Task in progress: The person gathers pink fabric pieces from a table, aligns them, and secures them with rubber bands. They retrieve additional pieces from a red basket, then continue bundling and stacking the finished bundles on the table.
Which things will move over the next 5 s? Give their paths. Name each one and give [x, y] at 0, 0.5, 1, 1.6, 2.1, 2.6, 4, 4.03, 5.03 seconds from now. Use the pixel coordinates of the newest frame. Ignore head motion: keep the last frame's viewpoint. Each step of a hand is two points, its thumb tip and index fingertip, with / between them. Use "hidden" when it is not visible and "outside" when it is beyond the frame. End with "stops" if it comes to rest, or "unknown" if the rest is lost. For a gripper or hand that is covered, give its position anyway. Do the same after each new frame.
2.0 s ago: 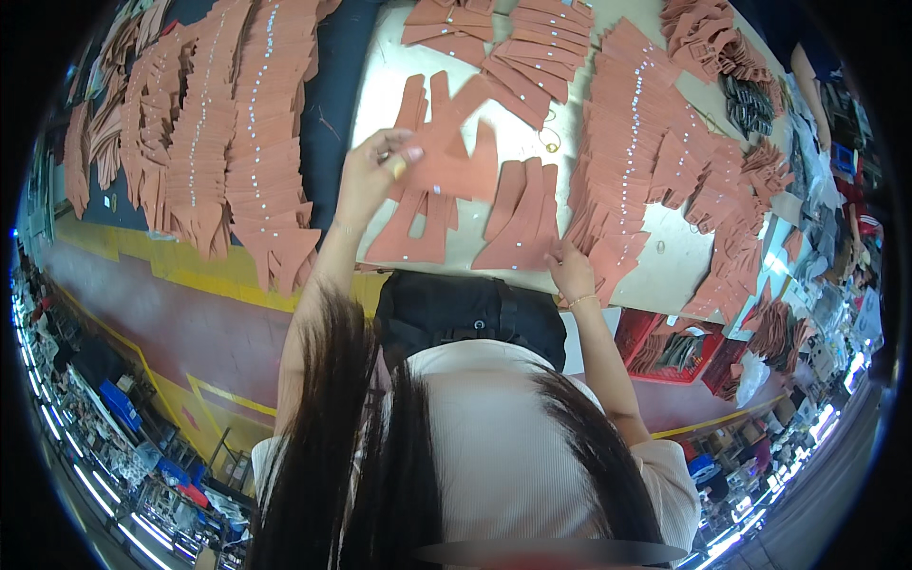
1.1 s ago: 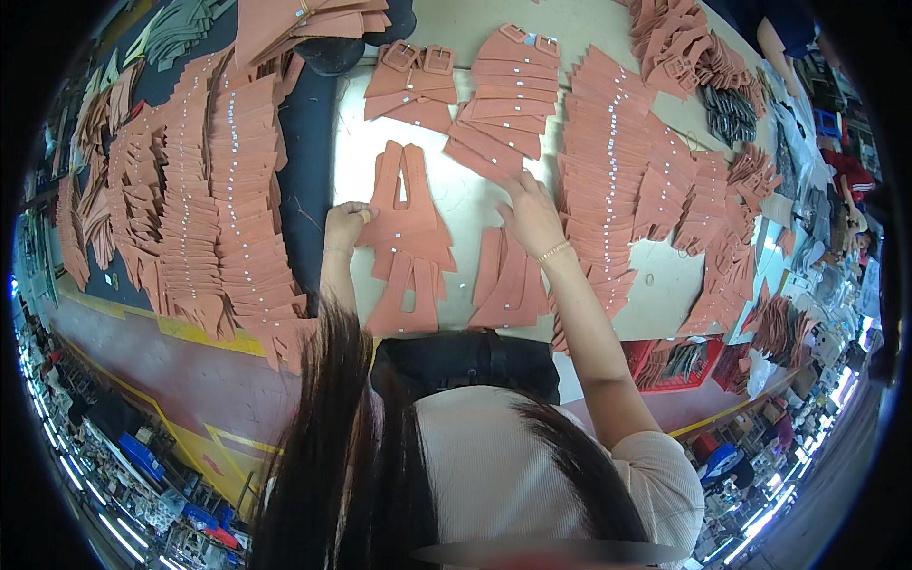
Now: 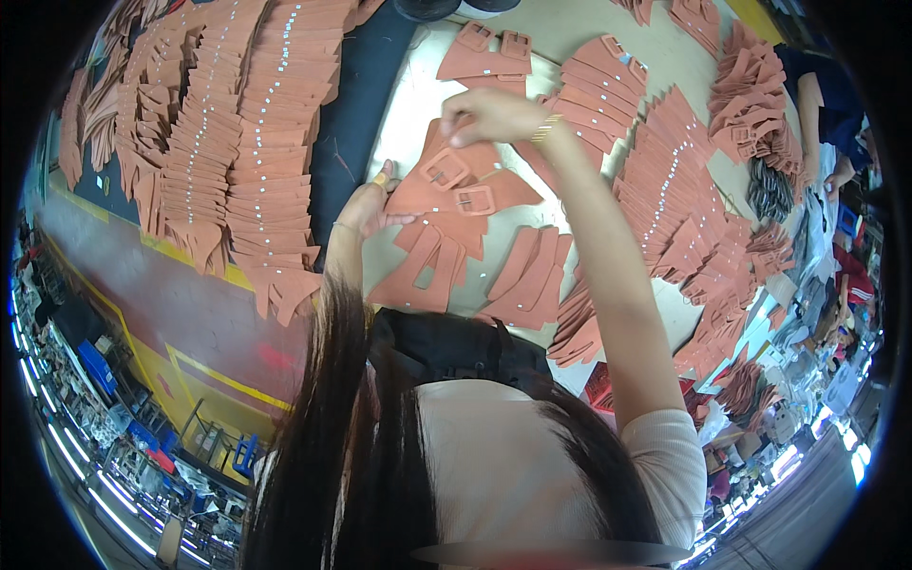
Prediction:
pink fabric pieces with buckles: [460, 185] [450, 184] [445, 187] [451, 223] [523, 324] [487, 271] [532, 414] [531, 415] [540, 383]
pink fabric strap pair: [435, 199] [439, 194] [444, 180] [459, 190] [486, 241] [451, 217] [499, 347] [498, 348] [500, 273]
left hand: [389, 160]/[414, 188] [383, 156]/[414, 186] [446, 149]/[432, 162] [455, 183]/[459, 170] [483, 253]/[492, 202] [453, 233]/[439, 187] [505, 380]/[503, 315] [506, 378]/[502, 312] [504, 283]/[523, 276]
right hand: [456, 139]/[450, 132] [485, 152]/[484, 140] [478, 170]/[474, 158] [507, 224]/[509, 220] [572, 321]/[579, 308] [548, 294]/[559, 295] [627, 388]/[661, 409] [627, 388]/[661, 407] [554, 400]/[570, 394]

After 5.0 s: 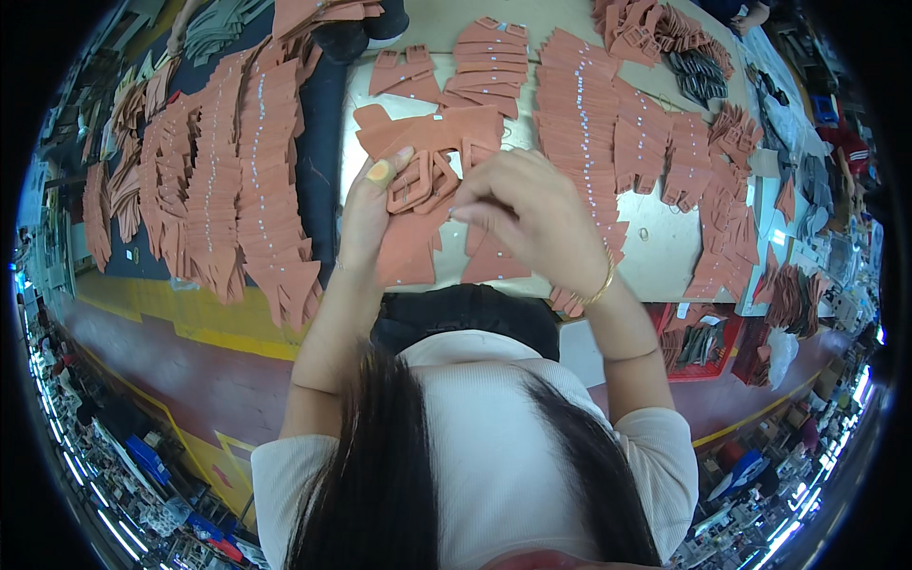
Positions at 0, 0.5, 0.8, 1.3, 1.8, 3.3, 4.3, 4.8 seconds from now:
pink fabric pieces with buckles: [425, 178] [434, 196] [440, 193] [437, 178] [421, 188] [441, 219] [451, 212] [441, 234]
pink fabric strap pair: [399, 150] [413, 162] [412, 153] [404, 139] [390, 155] [424, 181] [424, 175] [447, 197]
left hand: [401, 152]/[423, 153] [422, 159]/[442, 171] [417, 155]/[440, 165] [406, 147]/[423, 146] [384, 161]/[394, 154] [427, 190]/[427, 181] [429, 181]/[431, 167] [449, 207]/[454, 192]
right hand: [466, 214]/[473, 198] [487, 238]/[484, 215] [484, 252]/[484, 233] [476, 242]/[481, 230] [483, 247]/[488, 242] [623, 247]/[617, 254] [504, 196]/[481, 189] [481, 216]/[479, 199]

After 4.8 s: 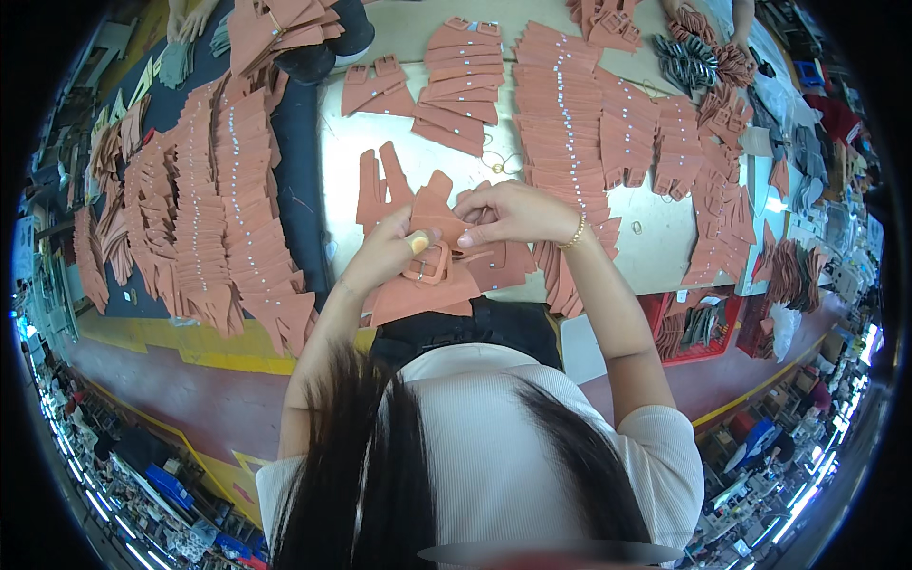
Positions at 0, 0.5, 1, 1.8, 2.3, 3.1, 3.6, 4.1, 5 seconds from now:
pink fabric pieces with buckles: [429, 261] [468, 220] [430, 193] [428, 215] [486, 4] outside outside outside outside
pink fabric strap pair: [432, 221] [411, 201] [414, 192] [407, 205] [491, 1] hidden hidden hidden hidden
left hand: [435, 233]/[438, 214] [428, 188]/[420, 168] [405, 205]/[404, 194] [423, 217]/[403, 199] [406, 86]/[400, 83] outside outside outside outside
right hand: [468, 241]/[464, 220] [534, 191]/[549, 192] [451, 188]/[446, 188] [453, 212]/[442, 219] [504, 8]/[502, 3] outside outside outside outside

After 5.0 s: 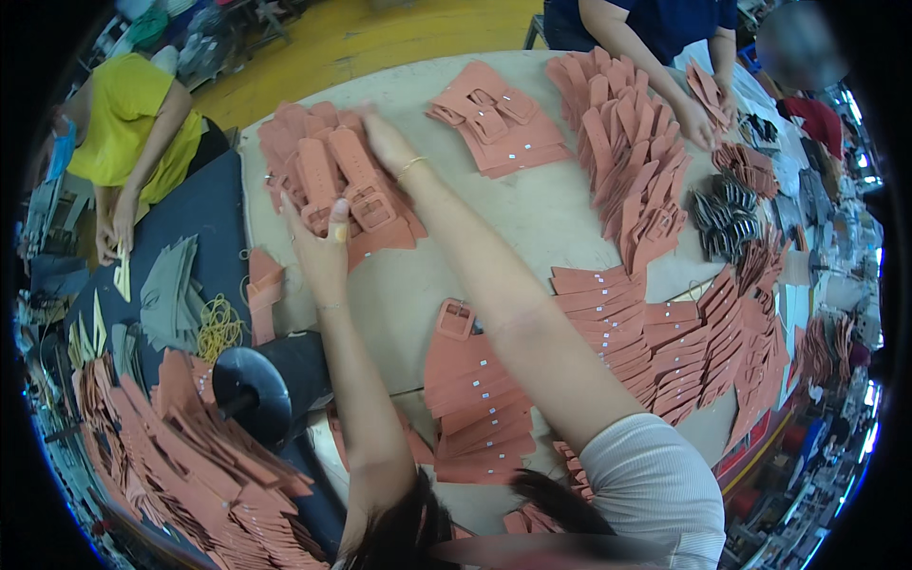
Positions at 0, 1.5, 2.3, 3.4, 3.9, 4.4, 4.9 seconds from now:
pink fabric pieces with buckles: [363, 207] hidden hidden [318, 255] stops
heap of pink buckle and strap sets: [331, 171] hidden hidden [302, 202] stops
left hand: [339, 199]/[284, 194] [416, 549]/[387, 536] [444, 560]/[425, 552] [444, 557]/[428, 551] [434, 559]/[421, 555] [435, 555]/[422, 548] [446, 542]/[433, 526]
right hand: [366, 100]/[348, 118] [724, 524]/[695, 538] [535, 553]/[532, 539] [527, 530]/[525, 522] [521, 537]/[519, 531] [520, 534]/[520, 527] [530, 524]/[530, 519]

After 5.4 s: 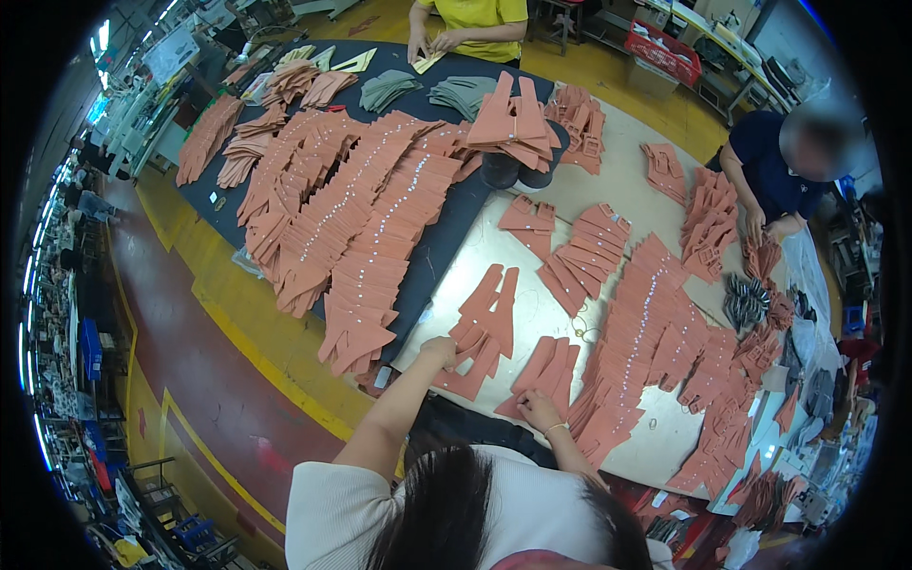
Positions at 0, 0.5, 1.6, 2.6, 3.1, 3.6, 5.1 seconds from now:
stack of pink fabric straps: [470, 362] [470, 362] [483, 351] [475, 362] [493, 300] [493, 299] [498, 292]
left hand: [448, 372]/[449, 356] [453, 374]/[451, 358] [475, 343]/[477, 336] [471, 359]/[474, 343] [491, 287]/[489, 271] [489, 285]/[484, 270] [486, 269]/[479, 284]
right hand: [518, 407]/[520, 403] [519, 412]/[524, 402] [520, 407]/[522, 402] [520, 406]/[520, 404] [519, 411]/[519, 409] [560, 398]/[560, 400] [535, 300]/[541, 299]

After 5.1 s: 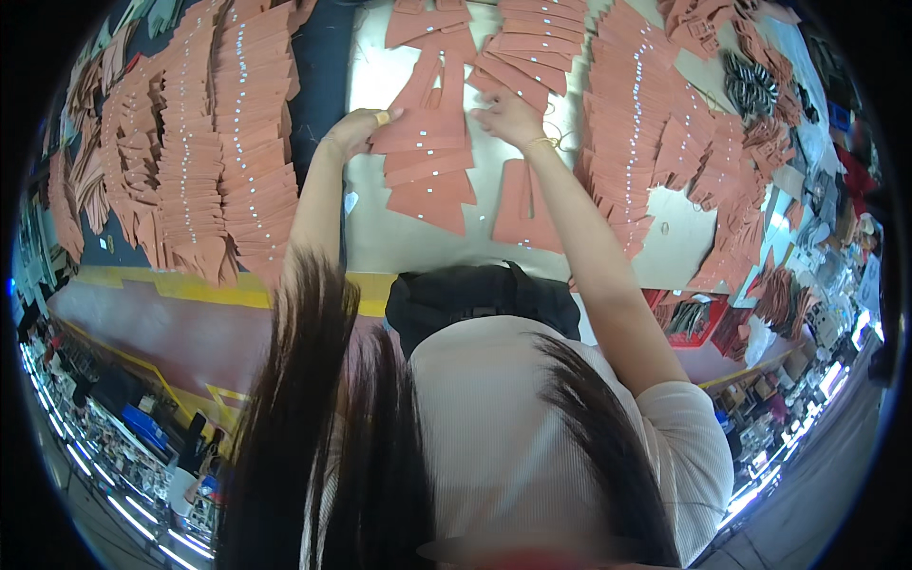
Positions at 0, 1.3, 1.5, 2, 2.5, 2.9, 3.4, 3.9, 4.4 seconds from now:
stack of pink fabric straps: [426, 121] [331, 216] [331, 221] [330, 225] [335, 230] [339, 231] [333, 237] [330, 243] [326, 243]
left hand: [397, 105]/[398, 120] [307, 221]/[304, 194] [305, 228]/[302, 200] [306, 231]/[304, 206] [313, 236]/[311, 211] [317, 235]/[314, 209] [313, 242]/[311, 217] [308, 252]/[305, 227] [307, 251]/[306, 227]
right hand: [479, 114]/[487, 107] [538, 208]/[552, 198] [538, 214]/[548, 202] [540, 201]/[551, 186] [539, 202]/[552, 180] [550, 195]/[562, 182] [529, 214]/[537, 197] [530, 198]/[532, 167] [541, 203]/[546, 175]

